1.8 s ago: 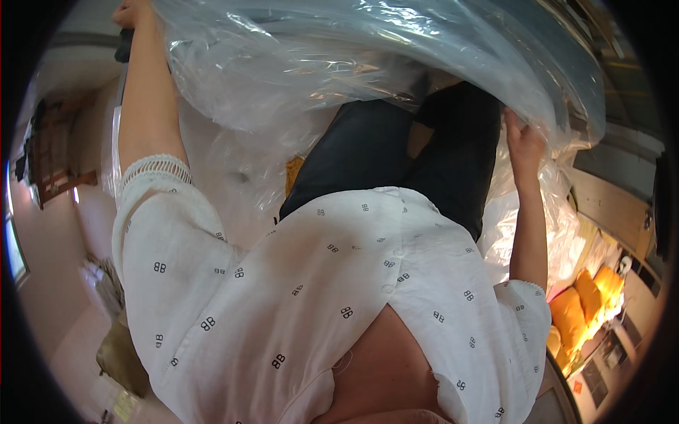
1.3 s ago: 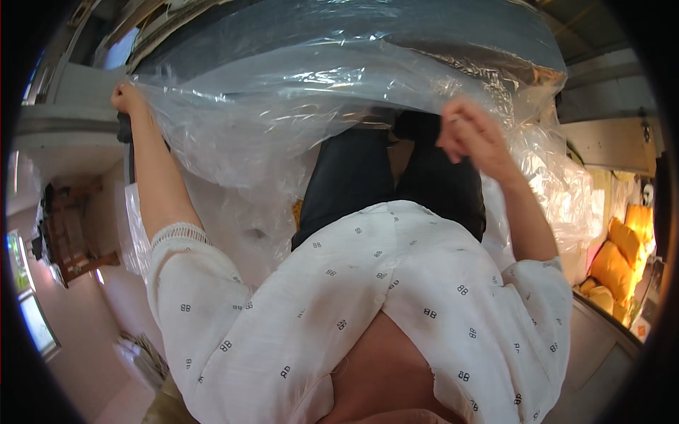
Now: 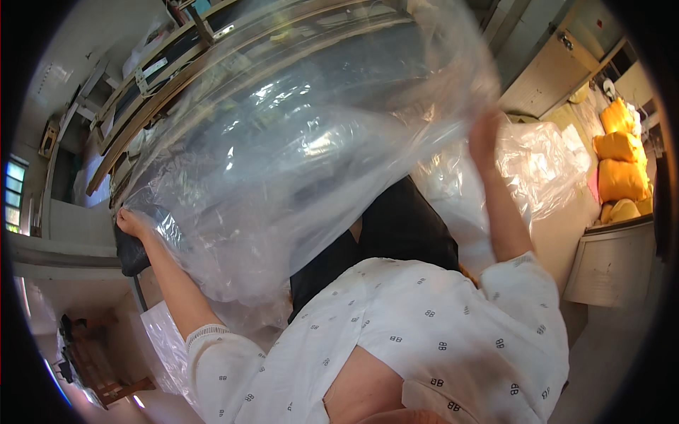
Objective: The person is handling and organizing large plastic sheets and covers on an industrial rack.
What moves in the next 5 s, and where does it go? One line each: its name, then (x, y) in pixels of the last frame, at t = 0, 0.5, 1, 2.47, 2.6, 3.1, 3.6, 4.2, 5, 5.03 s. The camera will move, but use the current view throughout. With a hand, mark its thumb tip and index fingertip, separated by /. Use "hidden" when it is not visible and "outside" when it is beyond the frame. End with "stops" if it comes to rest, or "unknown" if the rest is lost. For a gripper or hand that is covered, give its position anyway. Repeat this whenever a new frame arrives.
large clear plastic cover: (297, 154) (342, 170) (361, 151) (316, 161) (283, 163) (280, 170) (292, 164) (297, 146) (339, 150) (341, 149)
left hand: (120, 209)/(124, 207) (122, 209)/(123, 209) (109, 230)/(106, 229) (105, 300)/(105, 290) (83, 274)/(84, 264) (121, 188)/(120, 189) (115, 195)/(116, 197) (101, 221)/(104, 217) (266, 73)/(257, 62) (313, 60)/(300, 46)
right hand: (475, 106)/(482, 91) (517, 71)/(529, 60) (508, 32)/(512, 12) (404, 12)/(402, 9) outside (422, 17)/(423, 16) (409, 14)/(414, 14) (416, 5)/(424, 14) (445, 46)/(441, 54) (444, 46)/(440, 54)

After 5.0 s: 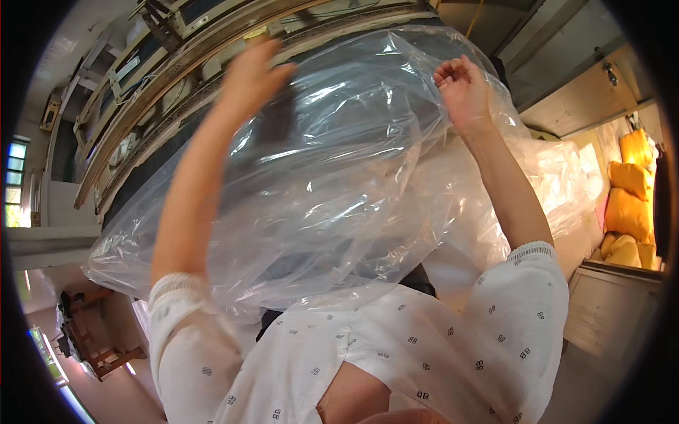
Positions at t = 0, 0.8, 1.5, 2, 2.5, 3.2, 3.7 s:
large clear plastic cover: (318, 180) (271, 224) (358, 232) (345, 186) (274, 226) (274, 236) (322, 217)
left hand: (289, 67)/(276, 46) (97, 335)/(95, 332) (115, 200)/(114, 201) (111, 264)/(112, 268) (108, 216)/(109, 221) (107, 220)/(109, 219) (111, 211)/(113, 210)
right hand: (465, 57)/(458, 68) (396, 123)/(384, 113) (619, 180)/(619, 182) (448, 62)/(448, 41) (446, 14)/(457, 15) (535, 94)/(520, 73) (552, 180)/(551, 163)

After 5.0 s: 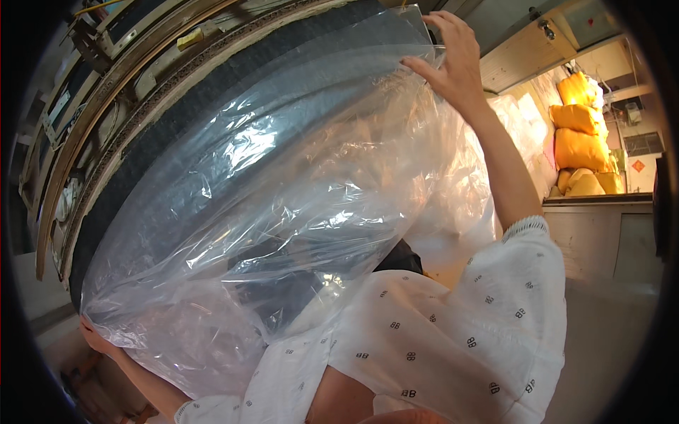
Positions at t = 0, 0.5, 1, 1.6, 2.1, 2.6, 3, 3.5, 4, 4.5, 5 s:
large clear plastic cover: (276, 201) (269, 203) (268, 223) (238, 189) (233, 185) (238, 180) (242, 200) (270, 197) (246, 240) (221, 228) (296, 243)
left hand: (83, 318)/(81, 316) (81, 330)/(79, 327) (109, 385)/(107, 380) (62, 275)/(64, 273) (62, 277)/(65, 283) (58, 280)/(62, 278) (58, 332)/(59, 334) (292, 56)/(284, 63) (102, 297)/(107, 308) (67, 261)/(67, 265) (93, 243)/(93, 245)
right hand: (419, 43)/(434, 32) (361, 32)/(364, 29) (355, 14)/(353, 13) outside outside outside (425, 16)/(418, 26) (374, 12)/(365, 23) (310, 120)/(297, 93) (350, 248)/(338, 235) (592, 133)/(586, 128)

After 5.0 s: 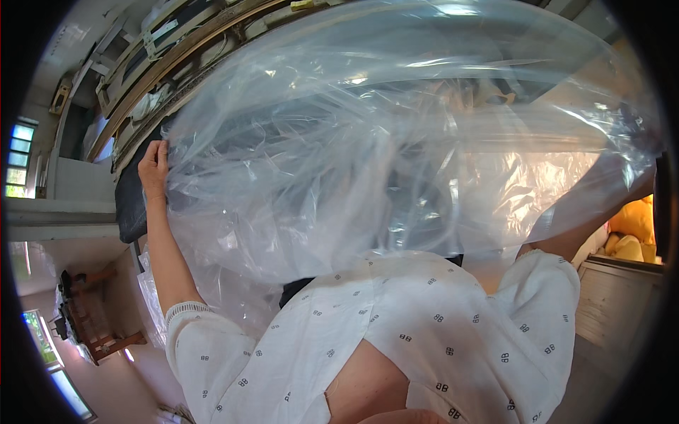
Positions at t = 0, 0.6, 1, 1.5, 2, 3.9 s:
large clear plastic cover: (355, 148) (373, 147) (339, 159) (327, 157) (316, 174) (293, 138)
left hand: (160, 148)/(158, 151) (169, 138)/(169, 143) (132, 212)/(134, 212) (133, 210)/(134, 211) (124, 285)/(123, 279) (120, 161)/(122, 165)

